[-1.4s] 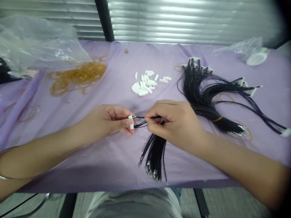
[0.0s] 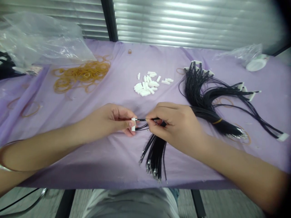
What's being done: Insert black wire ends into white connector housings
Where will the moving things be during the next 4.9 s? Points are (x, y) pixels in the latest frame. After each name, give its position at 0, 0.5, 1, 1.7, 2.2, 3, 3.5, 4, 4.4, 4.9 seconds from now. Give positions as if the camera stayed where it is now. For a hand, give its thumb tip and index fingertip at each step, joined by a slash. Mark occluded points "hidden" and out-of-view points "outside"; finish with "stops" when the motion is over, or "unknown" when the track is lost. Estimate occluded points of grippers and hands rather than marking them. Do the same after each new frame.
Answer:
right hand: (152, 121)/(148, 122) (148, 121)/(147, 125) (147, 119)/(144, 124) (148, 119)/(145, 123) (147, 120)/(145, 125) (145, 119)/(140, 122) (146, 117)/(146, 120) (146, 118)/(144, 122) (145, 118)/(140, 122) (143, 117)/(139, 123)

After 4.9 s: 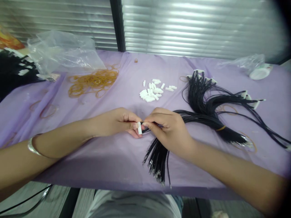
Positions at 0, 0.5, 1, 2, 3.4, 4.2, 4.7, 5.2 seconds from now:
white connector housing with black wires: (140, 128) (139, 125) (139, 125) (139, 125) (169, 72) (253, 51) hidden hidden
white connector housing: (173, 87) (173, 87) (173, 87) (173, 87) (173, 87) (173, 87) (173, 87) (165, 93)
black wire with metal tip: (143, 124) (146, 120) (144, 119) (144, 121) (174, 81) (250, 63) hidden hidden
left hand: (141, 129)/(143, 135) (142, 126)/(142, 131) (142, 126)/(142, 131) (141, 125)/(144, 130) (140, 146)/(160, 136) (149, 178)/(169, 163) (141, 170)/(164, 136) (139, 132)/(141, 101)
right hand: (149, 121)/(144, 127) (154, 121)/(153, 122) (151, 120)/(149, 124) (152, 121)/(152, 123) (167, 92)/(160, 105) (223, 75)/(226, 81) (172, 87)/(175, 86) (165, 93)/(165, 87)

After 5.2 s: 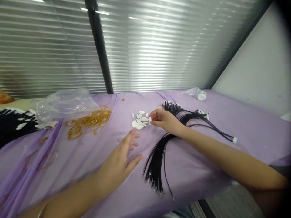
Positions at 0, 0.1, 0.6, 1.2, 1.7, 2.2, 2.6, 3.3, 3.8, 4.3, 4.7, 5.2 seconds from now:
white connector housing: (150, 121) (146, 130) (139, 149) (140, 153) (139, 150) (138, 149) (138, 150) stops
pair of black wires with metal tips: hidden hidden hidden (145, 158) (143, 155) (145, 151) (146, 152) (144, 154) stops
left hand: (140, 154)/(137, 131) (138, 148)/(134, 130) (142, 154)/(142, 147) (143, 155)/(142, 150) (140, 150)/(141, 148) (141, 150)/(139, 147) (140, 151)/(140, 147) (142, 153)/(140, 151) stops
right hand: (150, 121)/(149, 117) (146, 132)/(145, 127) (148, 152)/(144, 149) (150, 154)/(149, 156) (148, 152)/(146, 153) (152, 150)/(152, 151) (153, 153)/(155, 153) (151, 153)/(149, 156) (149, 152)/(146, 154) (148, 151)/(147, 153) (149, 153)/(148, 156) (147, 153)/(148, 157)

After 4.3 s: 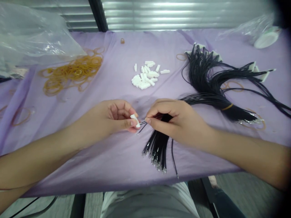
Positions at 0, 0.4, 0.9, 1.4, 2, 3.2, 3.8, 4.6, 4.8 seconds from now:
white connector housing: (135, 121) (135, 120) (136, 120) (135, 120) (135, 119) (133, 112) (133, 113) stops
pair of black wires with metal tips: (143, 124) (143, 124) (143, 124) (142, 124) (141, 122) (143, 114) (142, 114) stops
left hand: (141, 124)/(138, 120) (141, 123)/(138, 120) (141, 123)/(139, 120) (142, 121)/(139, 119) (140, 121)/(138, 118) (137, 112)/(138, 114) (137, 115)/(136, 114) stops
right hand: (151, 121)/(149, 124) (151, 124)/(150, 128) (149, 124)/(149, 129) (148, 121)/(151, 127) (145, 121)/(147, 123) (152, 115)/(150, 116) (151, 116)/(151, 117) (151, 117)/(150, 118) (150, 119)/(149, 119)

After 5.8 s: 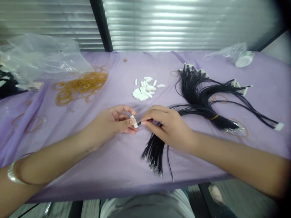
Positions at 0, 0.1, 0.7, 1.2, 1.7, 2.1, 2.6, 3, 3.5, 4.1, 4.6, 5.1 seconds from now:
white connector housing: (134, 122) (135, 124) (136, 128) (137, 132) (134, 124) (135, 125) (136, 128) (137, 129) (138, 130) (136, 127) (137, 130) (138, 130)
black wire with metal tip: hidden hidden hidden hidden hidden (146, 137) (143, 123) (143, 124) (142, 125) (143, 122) stops
left hand: (137, 122)/(136, 118) (137, 123)/(137, 120) (140, 129)/(141, 131) (143, 132)/(143, 139) (139, 124)/(140, 125) (138, 124)/(140, 124) (140, 128)/(142, 128) (142, 128)/(144, 131) (144, 131)/(143, 135) (138, 127)/(140, 128) (141, 129)/(143, 132) (140, 131)/(144, 132)
right hand: (145, 124)/(144, 126) (147, 123)/(145, 124) (152, 128)/(152, 128) (145, 131)/(148, 133) (153, 143)/(151, 140) (152, 132)/(150, 135) (149, 122)/(148, 123) (148, 122)/(147, 124) (144, 125)/(144, 126) (168, 153)/(170, 157) (151, 127)/(151, 129) (152, 124)/(153, 127)

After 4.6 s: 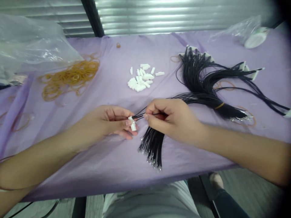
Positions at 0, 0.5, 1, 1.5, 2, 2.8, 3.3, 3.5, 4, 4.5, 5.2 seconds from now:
white connector housing: (132, 124) (133, 124) (135, 128) (133, 122) (130, 113) (131, 121) (132, 122) (133, 122) (133, 123) (132, 122) (131, 119)
pair of black wires with metal tips: (138, 114) (138, 115) (137, 120) (136, 114) (136, 104) (138, 112) (138, 113) (139, 113) (139, 114) (139, 113) (139, 110)
black wire with metal tip: (138, 116) (139, 116) (138, 120) (137, 115) (136, 105) (138, 113) (139, 114) (139, 114) (139, 115) (139, 114) (140, 111)
black wire with metal tip: (140, 118) (141, 117) (138, 121) (137, 116) (137, 106) (139, 114) (139, 115) (140, 115) (140, 116) (139, 116) (140, 113)
pair of black wires with metal tips: hidden hidden hidden hidden (145, 143) (142, 122) (143, 124) (143, 124) (142, 124) (140, 124) (138, 122)
left hand: (136, 123)/(140, 126) (136, 124)/(140, 125) (139, 127)/(141, 130) (136, 122)/(138, 124) (132, 115)/(134, 115) (137, 122)/(137, 118) (137, 122)/(138, 121) (137, 122)/(138, 122) (137, 123)/(138, 122) (137, 122)/(137, 122) (132, 125)/(136, 111)
right hand: (148, 120)/(148, 122) (148, 116)/(150, 119) (141, 123)/(143, 124) (145, 122)/(142, 121) (149, 133)/(150, 134) (150, 123)/(150, 126) (149, 125)/(150, 128) (150, 125)/(149, 127) (148, 125)/(149, 127) (146, 125)/(145, 129) (144, 123)/(139, 126)

